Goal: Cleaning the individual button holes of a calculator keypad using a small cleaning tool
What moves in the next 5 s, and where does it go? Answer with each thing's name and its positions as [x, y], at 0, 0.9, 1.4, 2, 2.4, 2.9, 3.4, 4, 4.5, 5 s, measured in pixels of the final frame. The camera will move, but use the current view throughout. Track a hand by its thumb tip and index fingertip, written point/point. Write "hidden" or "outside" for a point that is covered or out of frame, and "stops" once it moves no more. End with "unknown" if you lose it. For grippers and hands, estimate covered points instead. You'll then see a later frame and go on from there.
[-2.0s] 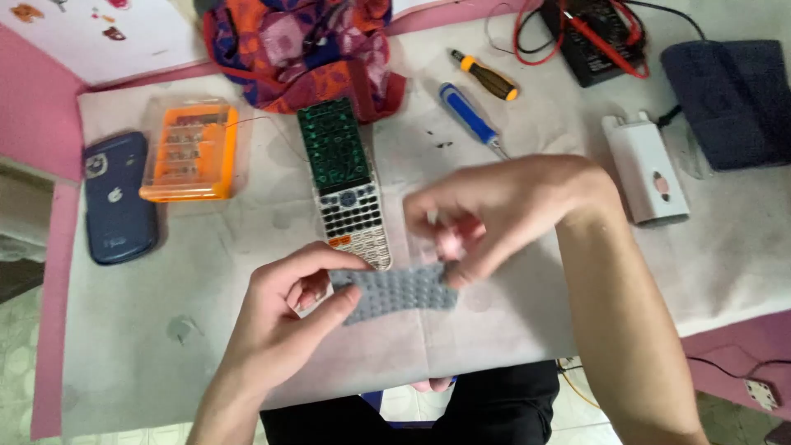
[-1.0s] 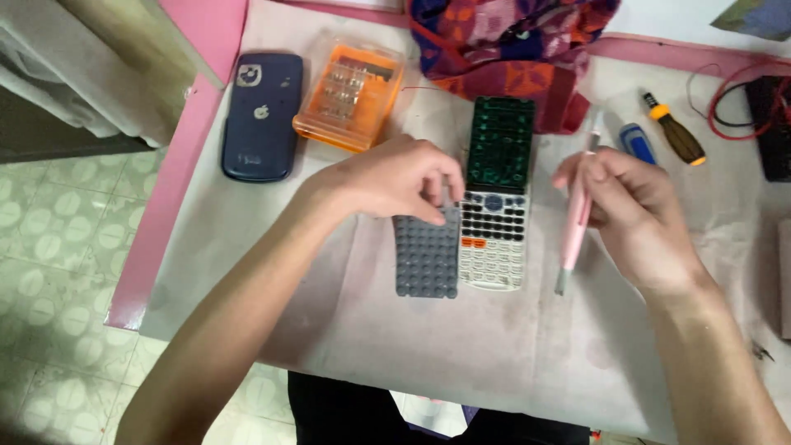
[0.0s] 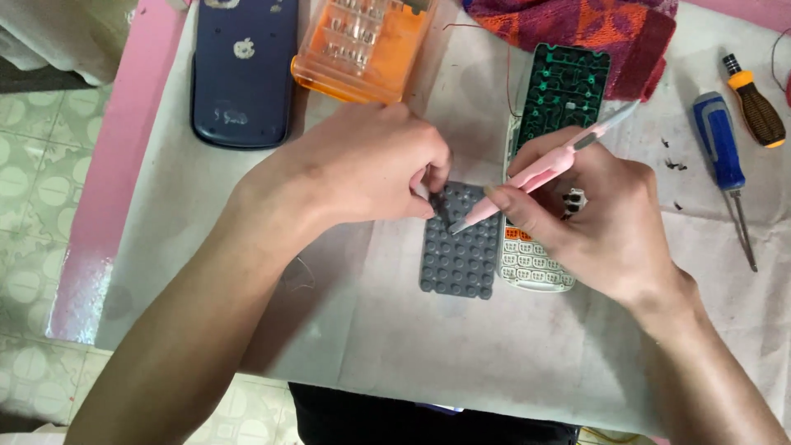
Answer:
pink pen-shaped cleaning brush: [544, 168] [546, 178] [564, 193] [554, 207] [564, 189] [574, 186] [578, 176] [586, 173] [578, 186] [590, 166]
left hand: [415, 203]/[423, 200] [436, 272]/[441, 203] [432, 273]/[436, 205] [431, 248]/[400, 205] [431, 253]/[401, 201] [429, 253]/[402, 202] [431, 253]/[403, 197] stops
right hand: [494, 192]/[520, 178] [511, 189]/[519, 190] [519, 200]/[529, 205] [514, 205]/[503, 195] [528, 189]/[518, 183] [538, 183]/[529, 179] [544, 172]/[536, 168] [557, 174]/[545, 173] [541, 187]/[534, 215] [554, 159]/[548, 165]

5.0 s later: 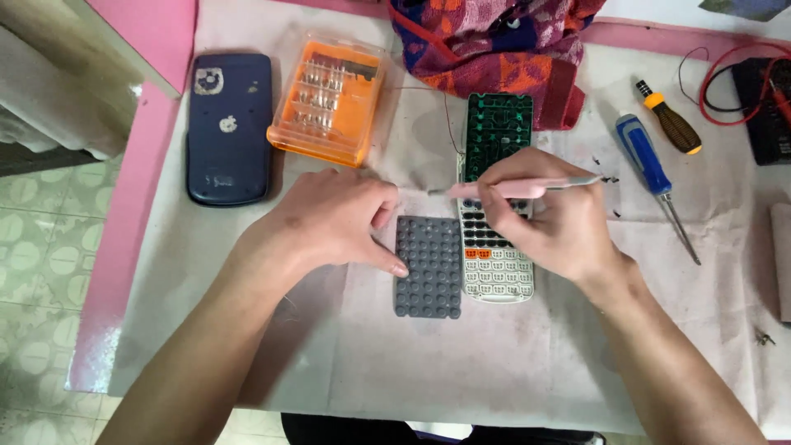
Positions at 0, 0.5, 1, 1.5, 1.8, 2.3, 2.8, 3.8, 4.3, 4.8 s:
pink pen-shaped cleaning brush: [515, 188] [484, 215] [514, 201] [525, 181] [520, 178] [497, 197] [518, 185] [498, 191] [514, 186] [487, 205]
right hand: [486, 186]/[484, 191] [463, 223]/[455, 220] [487, 208]/[483, 218] [495, 180]/[492, 189] [493, 179]/[489, 185] [472, 189]/[466, 203] [490, 180]/[487, 189] [473, 196]/[472, 202] [488, 189]/[487, 196] [459, 216]/[457, 221]

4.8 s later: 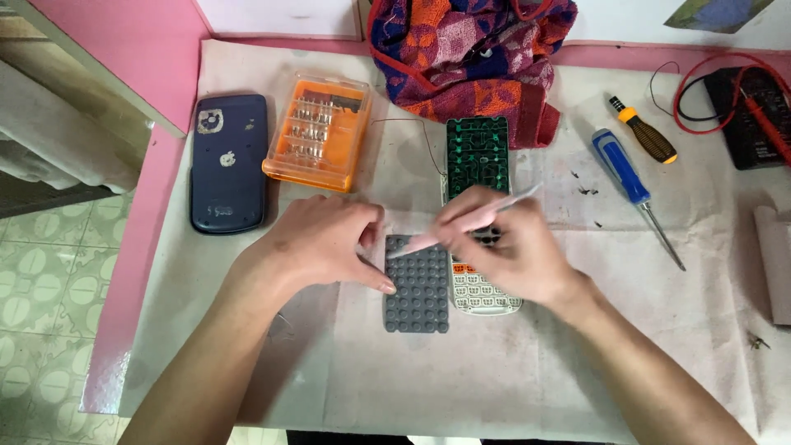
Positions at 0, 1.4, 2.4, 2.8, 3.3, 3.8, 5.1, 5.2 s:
pink pen-shaped cleaning brush: [467, 221] [476, 230] [489, 212] [491, 212] [473, 232] [498, 225] [481, 236] [488, 233]
left hand: [388, 291]/[366, 255] [384, 290]/[363, 255] [384, 292]/[364, 254] [383, 290]/[363, 253] [415, 293]/[414, 247] [415, 296]/[427, 238] [411, 310]/[425, 240] [410, 310]/[428, 234]
right hand: [442, 233]/[439, 238] [453, 237]/[452, 244] [469, 222]/[468, 226] [468, 217]/[462, 222] [447, 246]/[453, 253] [473, 231]/[486, 244] [457, 247]/[460, 251] [466, 245]/[469, 252]

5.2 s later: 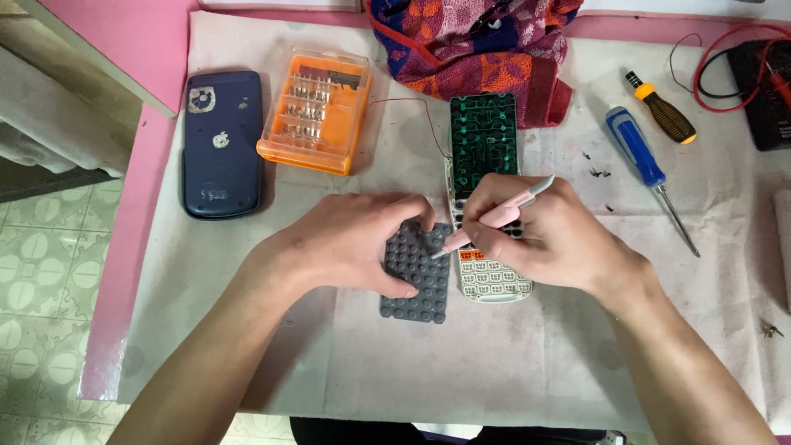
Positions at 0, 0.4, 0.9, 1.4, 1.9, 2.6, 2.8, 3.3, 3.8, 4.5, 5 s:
pink pen-shaped cleaning brush: [493, 219] [485, 215] [495, 216] [509, 214] [487, 219] [508, 205] [515, 202] [493, 211] [504, 203] [477, 224] [488, 208]
left hand: [411, 298]/[430, 219] [411, 295]/[425, 225] [408, 297]/[426, 227] [409, 298]/[425, 225] [410, 300]/[411, 225] [408, 298]/[408, 230] [406, 298]/[406, 231] [407, 297]/[407, 231] [407, 299]/[407, 232] [402, 280]/[401, 228] [403, 280]/[393, 228]
right hand: [469, 231]/[472, 238] [455, 224]/[447, 224] [467, 223]/[472, 235] [479, 224]/[479, 227] [464, 222]/[459, 227] [476, 212]/[477, 215] [483, 206]/[492, 218] [465, 215]/[465, 218] [475, 210]/[475, 213] [453, 228]/[451, 233] [456, 214]/[460, 218]

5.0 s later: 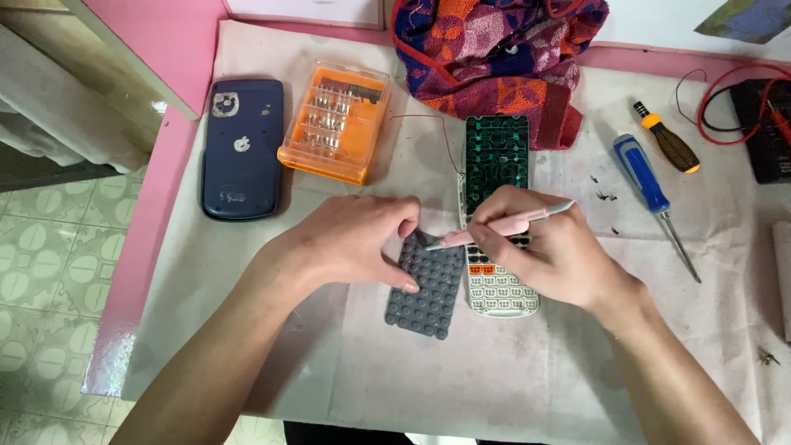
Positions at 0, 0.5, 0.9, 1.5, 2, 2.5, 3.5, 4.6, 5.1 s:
pink pen-shaped cleaning brush: [501, 227] [522, 223] [513, 224] [483, 252] [511, 249] [486, 259] [510, 270] [475, 276] [514, 271]
left hand: [411, 292]/[404, 241] [405, 293]/[411, 241] [411, 290]/[413, 241] [409, 309]/[412, 243] [408, 307]/[410, 242] [400, 299]/[406, 241] stops
right hand: [469, 231]/[472, 235] [492, 228]/[494, 236] [488, 230]/[481, 239] [461, 257]/[460, 258] [483, 255]/[491, 262] [456, 262]/[458, 264] [481, 270]/[497, 286] [445, 267]/[463, 288] [477, 269]/[494, 287]

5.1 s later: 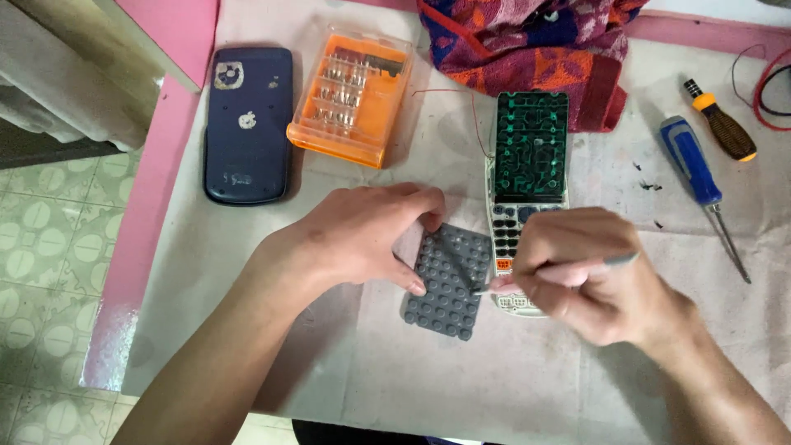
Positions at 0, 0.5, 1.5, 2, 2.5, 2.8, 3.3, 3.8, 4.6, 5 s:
pink pen-shaped cleaning brush: [556, 274] [522, 279] [543, 282] [553, 284] [520, 288] [546, 280] [537, 278] [496, 287] [534, 300] [488, 305]
left hand: [416, 295]/[425, 231] [405, 314]/[429, 231] [413, 314]/[424, 231] [410, 313]/[423, 232] [407, 320]/[423, 233] [407, 323]/[423, 234] [408, 320]/[421, 231] [406, 321]/[440, 216] [401, 329]/[421, 233] [389, 333]/[439, 218]
right hand: [512, 270]/[531, 291] [483, 275]/[476, 287] [509, 276]/[544, 300] [520, 278]/[556, 301] [480, 288]/[499, 301] [512, 276]/[551, 293] [494, 277]/[523, 300] [462, 287]/[457, 296] [502, 298]/[528, 317] [455, 308]/[452, 310]

